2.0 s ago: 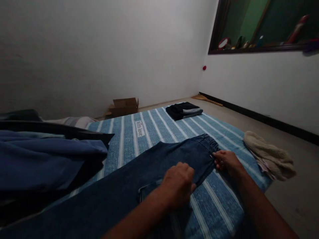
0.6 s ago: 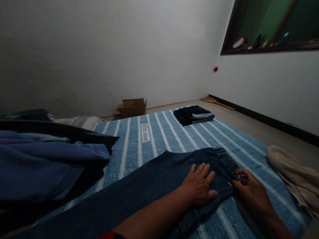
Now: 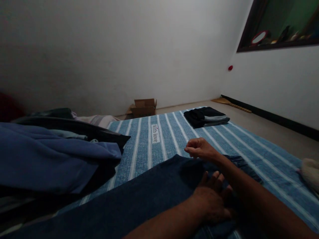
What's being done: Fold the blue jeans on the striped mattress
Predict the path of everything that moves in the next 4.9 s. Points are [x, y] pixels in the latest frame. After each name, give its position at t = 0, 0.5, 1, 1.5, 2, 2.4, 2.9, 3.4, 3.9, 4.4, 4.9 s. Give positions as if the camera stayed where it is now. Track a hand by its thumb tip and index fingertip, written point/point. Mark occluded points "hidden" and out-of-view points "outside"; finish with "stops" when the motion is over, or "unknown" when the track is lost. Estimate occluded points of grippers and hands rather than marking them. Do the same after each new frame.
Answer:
blue jeans: [155, 193] [160, 188] [177, 190] [175, 191] [176, 191] [175, 191] [175, 192] [174, 191] [173, 186] [176, 186] [177, 187]
left hand: [243, 215]/[236, 186] [217, 187]/[214, 182] [179, 155]/[178, 159] [180, 158]/[180, 149] [178, 155]/[178, 150] [178, 155]/[178, 150] [177, 157]/[178, 150] [178, 159]/[177, 155] [178, 156]/[176, 154] [180, 156]/[178, 153] [181, 154]/[179, 150]
right hand: [186, 149]/[190, 153] [197, 143]/[198, 150] [192, 148]/[196, 156] [190, 152]/[193, 157] [188, 158]/[193, 157] [188, 160]/[196, 160] [188, 159]/[195, 160] [188, 159]/[194, 159] [185, 159]/[192, 158] [187, 160]/[192, 158] [193, 161]/[197, 160]

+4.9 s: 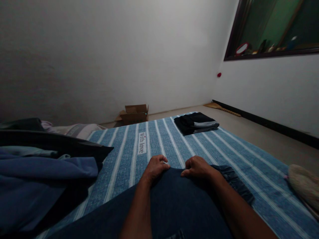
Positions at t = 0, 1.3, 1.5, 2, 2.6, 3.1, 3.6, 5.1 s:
blue jeans: [163, 208] [166, 204] [166, 201] stops
left hand: [169, 167]/[168, 163] [166, 160]/[164, 161] [164, 159]/[163, 162] [162, 159]/[162, 161] stops
right hand: [182, 175]/[187, 173] [185, 160]/[191, 165] [186, 159]/[191, 163] [192, 156]/[192, 157] stops

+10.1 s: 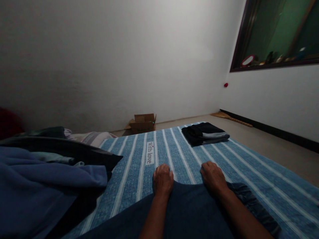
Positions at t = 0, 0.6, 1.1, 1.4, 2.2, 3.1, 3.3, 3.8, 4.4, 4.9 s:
blue jeans: [175, 216] [176, 222] [178, 232] [182, 238] [179, 237] outside outside outside outside outside
left hand: [169, 171]/[170, 172] [170, 171]/[171, 172] [171, 172]/[171, 172] [172, 173]/[173, 171] [172, 179]/[171, 176] outside/[146, 220] outside/[145, 221] outside/[135, 230] outside/[124, 236] outside
right hand: [202, 169]/[203, 171] [203, 169]/[204, 171] [203, 170]/[205, 171] [204, 170]/[206, 171] [207, 175]/[211, 182] [153, 227]/[155, 204] [155, 236]/[157, 206] [154, 238]/[158, 206] outside/[140, 219] unknown

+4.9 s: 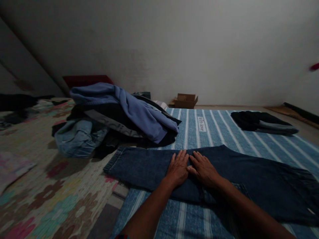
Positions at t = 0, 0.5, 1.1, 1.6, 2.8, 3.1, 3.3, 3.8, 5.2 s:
blue jeans: [219, 171] [222, 174] [224, 173] [224, 172] [226, 177] [226, 176] [231, 174] [250, 170] [234, 164]
left hand: [190, 166]/[189, 156] [130, 157]/[128, 151] [120, 160]/[115, 165] [122, 155]/[114, 159] [152, 125]/[145, 127] [161, 123]/[155, 126] [174, 125]/[168, 128] [216, 165]/[220, 161] [218, 182]/[222, 177]

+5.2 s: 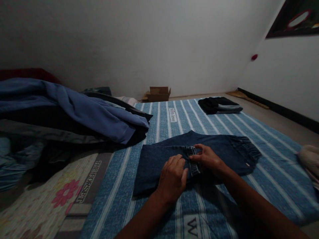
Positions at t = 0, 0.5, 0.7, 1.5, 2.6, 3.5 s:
blue jeans: [197, 149] [194, 152] [193, 152] [197, 150] [192, 146] [192, 144]
left hand: [184, 169]/[187, 164] [187, 169]/[189, 163] [188, 169]/[190, 163] [198, 170]/[196, 155] [195, 169]/[192, 151] [196, 170]/[193, 150]
right hand: [188, 157]/[191, 148] [192, 151]/[195, 146] [199, 147]/[200, 147] [211, 153]/[212, 157] [190, 155]/[195, 161] [193, 157]/[195, 158]

